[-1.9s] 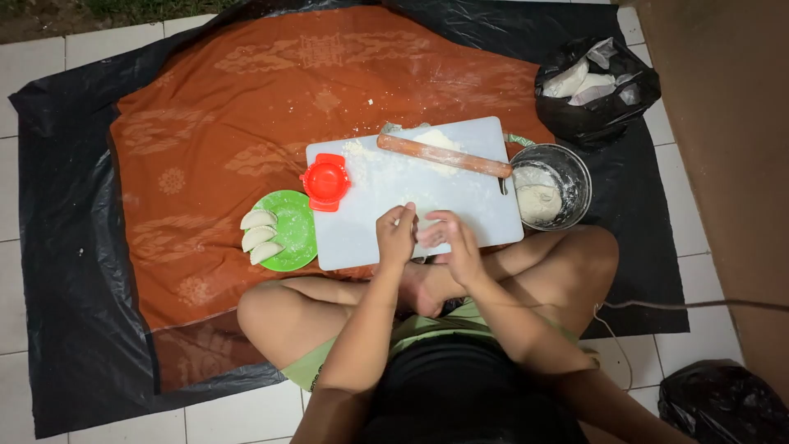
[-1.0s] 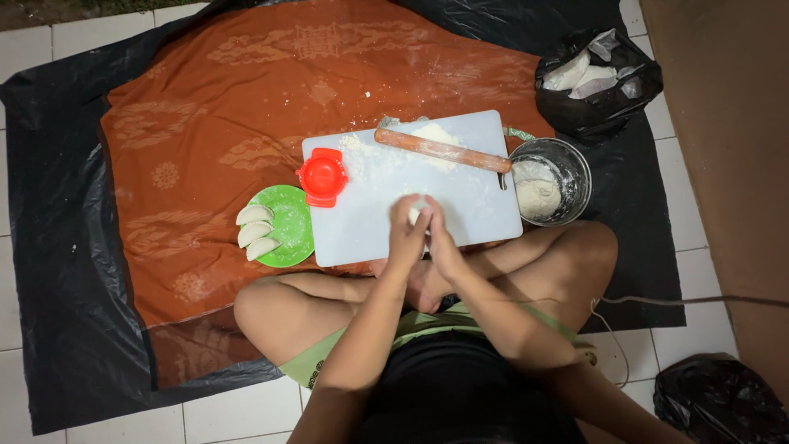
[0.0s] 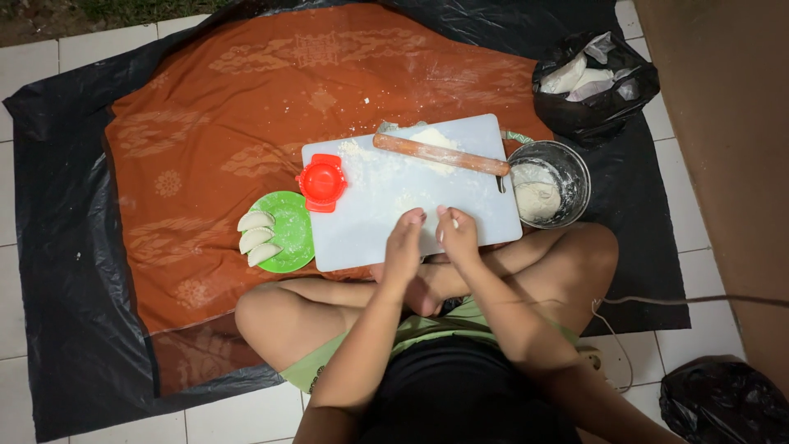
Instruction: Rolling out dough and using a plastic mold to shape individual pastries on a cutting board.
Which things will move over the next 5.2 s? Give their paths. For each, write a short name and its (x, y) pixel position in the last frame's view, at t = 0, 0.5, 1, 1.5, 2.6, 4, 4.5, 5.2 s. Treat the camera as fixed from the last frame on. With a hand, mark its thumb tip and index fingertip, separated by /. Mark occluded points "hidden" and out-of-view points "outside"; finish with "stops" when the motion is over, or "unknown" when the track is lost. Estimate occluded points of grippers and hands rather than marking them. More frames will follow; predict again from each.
small white dough ball: (455, 224) (402, 225) (456, 222) (387, 220) (400, 218) (399, 233) (468, 224) (417, 224)
left hand: (415, 213)/(422, 210) (393, 198)/(407, 216) (413, 208)/(423, 208) (380, 197)/(383, 207) (409, 208)/(410, 207) (374, 214)/(403, 218) (418, 213)/(431, 207) (394, 207)/(412, 206)
right hand: (443, 208)/(441, 236) (443, 227)/(421, 214) (432, 209)/(445, 227) (433, 238)/(409, 216) (438, 224)/(434, 202) (444, 232)/(422, 221) (449, 203)/(455, 237) (441, 234)/(416, 213)

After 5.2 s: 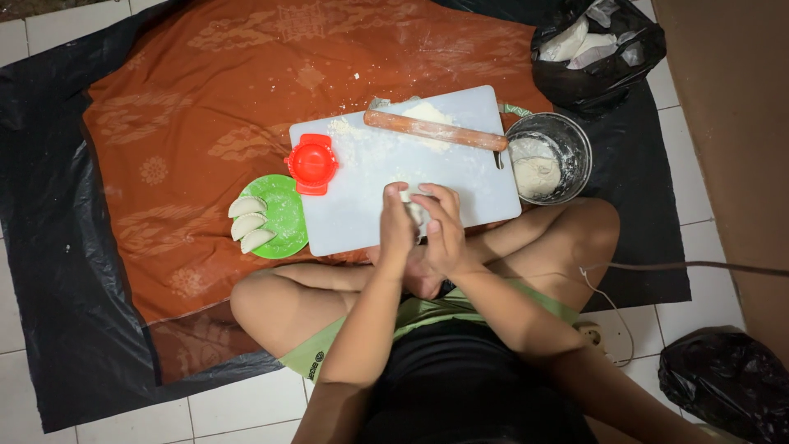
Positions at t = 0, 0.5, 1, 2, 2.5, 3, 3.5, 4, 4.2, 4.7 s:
small white dough ball: (412, 207) (437, 204) (399, 217) (396, 219) (457, 206) (392, 214) (455, 209) (383, 210) (412, 211) (436, 204)
left hand: (388, 190)/(407, 187) (422, 200)/(408, 176) (395, 189)/(406, 211) (396, 191)/(396, 216) (408, 199)/(418, 194) (398, 193)/(402, 214) (406, 195)/(420, 195) (389, 189)/(393, 203) (392, 188)/(406, 200) (426, 202)/(426, 186)
right hand: (437, 218)/(410, 196) (458, 176)/(439, 184) (430, 232)/(407, 212) (436, 220)/(417, 205) (432, 194)/(445, 210) (445, 214)/(418, 206) (432, 193)/(443, 216) (437, 205)/(416, 203) (426, 221)/(404, 207) (451, 174)/(439, 190)

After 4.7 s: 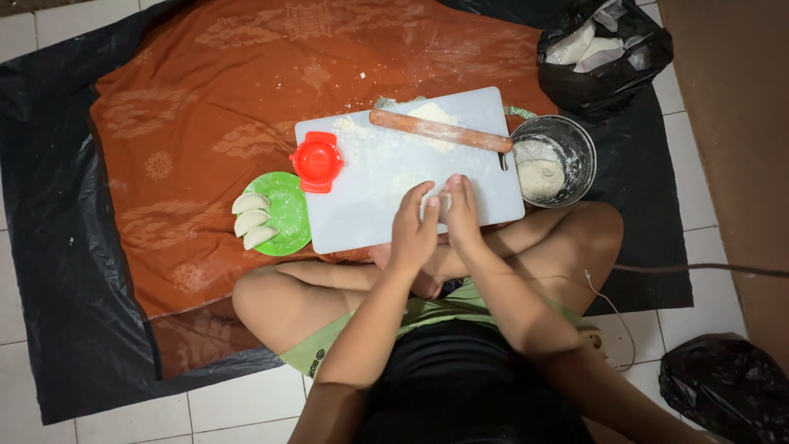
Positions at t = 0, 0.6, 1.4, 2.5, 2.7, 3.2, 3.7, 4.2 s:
small white dough ball: (443, 203) (421, 212) (410, 205) (399, 203) (397, 209) (453, 206) (437, 209) (419, 213)
left hand: (433, 201)/(433, 185) (400, 188)/(413, 189) (418, 193)/(418, 193) (403, 189)/(408, 188) (416, 189)/(414, 209) (413, 194)/(420, 200) (396, 196)/(402, 194) (403, 188)/(411, 192)
right hand: (458, 174)/(446, 190) (443, 220)/(416, 201) (473, 190)/(431, 180) (457, 191)/(426, 176) (448, 198)/(428, 193) (435, 200)/(444, 208) (440, 202)/(420, 186) (428, 208)/(410, 208)

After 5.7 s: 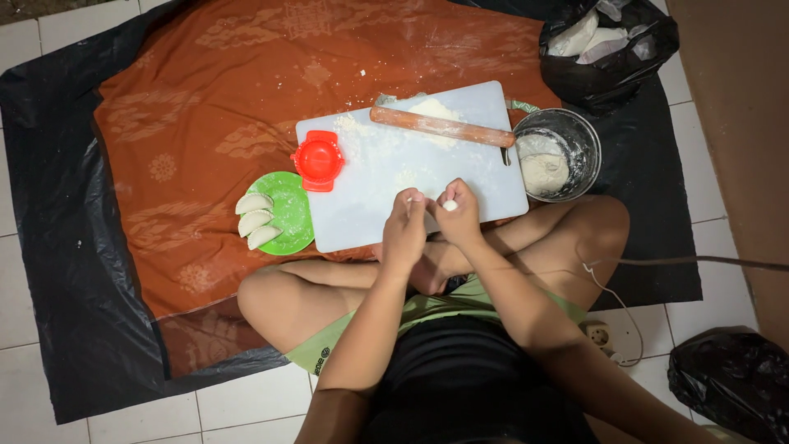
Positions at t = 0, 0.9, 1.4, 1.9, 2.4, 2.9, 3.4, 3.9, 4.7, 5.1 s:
small white dough ball: (450, 206) (423, 208) (435, 206) (407, 205) (452, 207) (400, 207) (410, 205) (419, 203) (448, 210) (451, 213)
left hand: (419, 188)/(421, 190) (401, 185)/(408, 181) (427, 195)/(420, 180) (387, 182)/(408, 192) (415, 188)/(419, 190) (409, 188)/(414, 204) (405, 180)/(419, 185) (433, 202)/(418, 184) (438, 199)/(442, 185) (425, 202)/(441, 189)
right hand: (426, 199)/(452, 201) (432, 207)/(420, 198) (450, 182)/(438, 180) (443, 208)/(422, 187) (430, 200)/(454, 195) (449, 203)/(435, 186) (430, 208)/(427, 216) (455, 197)/(435, 178) (450, 197)/(445, 205) (456, 185)/(454, 195)

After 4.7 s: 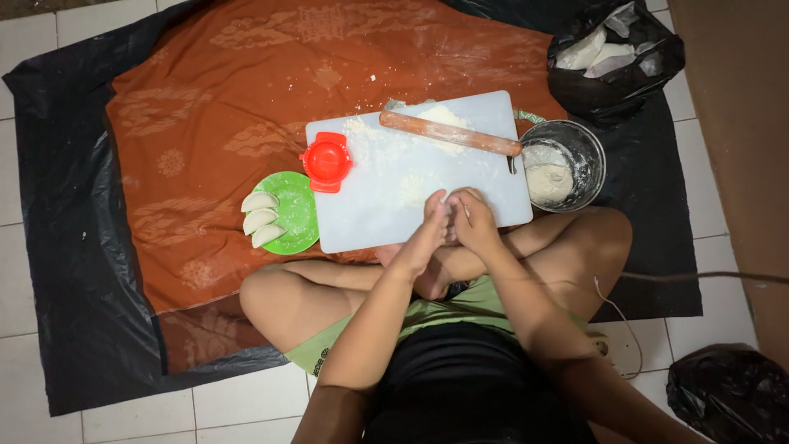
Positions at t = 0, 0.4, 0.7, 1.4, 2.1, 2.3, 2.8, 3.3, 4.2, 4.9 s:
small white dough ball: (450, 211) (453, 214) (395, 206) (465, 208) (415, 208) (423, 205) (440, 198) (422, 211) (399, 202) (459, 200)
left hand: (441, 199)/(445, 187) (428, 202)/(443, 190) (398, 183)/(407, 199) (409, 189)/(425, 184) (394, 185)/(418, 201) (395, 179)/(421, 179) (440, 197)/(437, 182) (401, 177)/(422, 192) (388, 179)/(397, 186) (429, 184)/(419, 175)
right hand: (452, 198)/(447, 206) (459, 187)/(456, 197) (439, 215)/(424, 196) (447, 191)/(452, 215) (426, 247)/(408, 208) (437, 214)/(428, 206) (462, 191)/(446, 203) (436, 229)/(414, 200) (449, 216)/(417, 189) (435, 189)/(452, 199)

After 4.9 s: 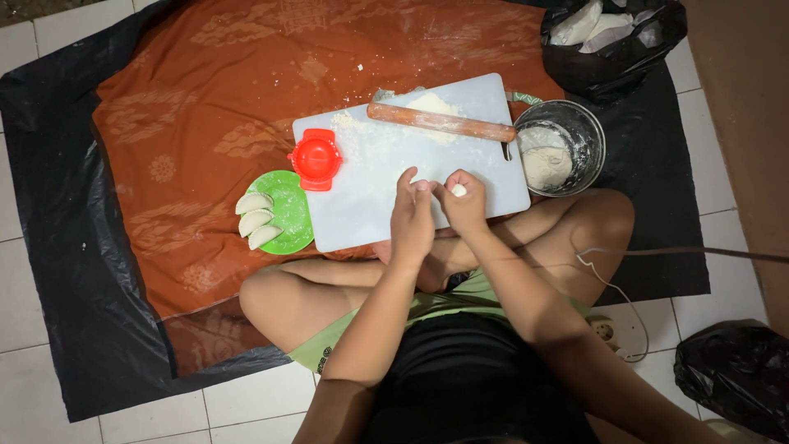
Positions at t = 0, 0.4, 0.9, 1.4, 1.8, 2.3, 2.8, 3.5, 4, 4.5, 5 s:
small white dough ball: (459, 191) (393, 192) (414, 195) (433, 193) (400, 206) (445, 204) (417, 194) (440, 206) (423, 198) (408, 190) (408, 190)
left hand: (424, 179)/(415, 168) (401, 175)/(401, 178) (388, 173)/(411, 177) (424, 192)/(433, 180) (380, 183)/(402, 194) (398, 171)/(421, 174) (418, 186)/(408, 170) (395, 174)/(419, 185) (318, 193)/(340, 190) (333, 193)/(351, 190) (335, 197)/(351, 196)
right hand: (433, 181)/(451, 191) (456, 187)/(412, 173) (423, 200)/(413, 197) (430, 186)/(444, 182) (453, 209)/(426, 194) (431, 189)/(426, 196) (448, 189)/(430, 180) (421, 193)/(429, 206) (396, 190)/(400, 162) (408, 168)/(399, 153) (432, 191)/(423, 182)

